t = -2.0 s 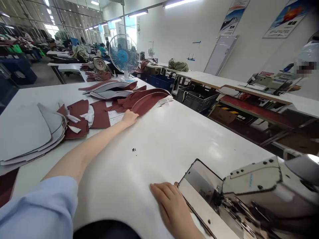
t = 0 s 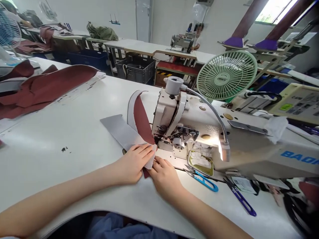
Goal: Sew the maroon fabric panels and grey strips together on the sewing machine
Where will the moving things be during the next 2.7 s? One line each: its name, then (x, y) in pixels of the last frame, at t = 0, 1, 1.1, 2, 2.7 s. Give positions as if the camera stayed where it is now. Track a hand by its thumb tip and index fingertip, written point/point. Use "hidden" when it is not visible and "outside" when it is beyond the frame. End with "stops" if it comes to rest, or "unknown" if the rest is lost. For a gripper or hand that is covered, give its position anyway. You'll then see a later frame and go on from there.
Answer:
curved maroon panel with grey edge: (142, 123) (148, 120) (149, 120) (149, 117) (155, 117)
grey fabric strip with maroon face: (125, 134) (120, 134) (120, 134) (125, 130) (125, 128)
left hand: (144, 163)/(155, 152) (142, 157)/(155, 152) (142, 156)/(155, 152) (146, 151)/(158, 147) (146, 150)/(156, 147)
right hand: (151, 170)/(147, 169) (154, 170)/(147, 165) (153, 170)/(147, 165) (157, 164)/(151, 158) (156, 163)/(151, 158)

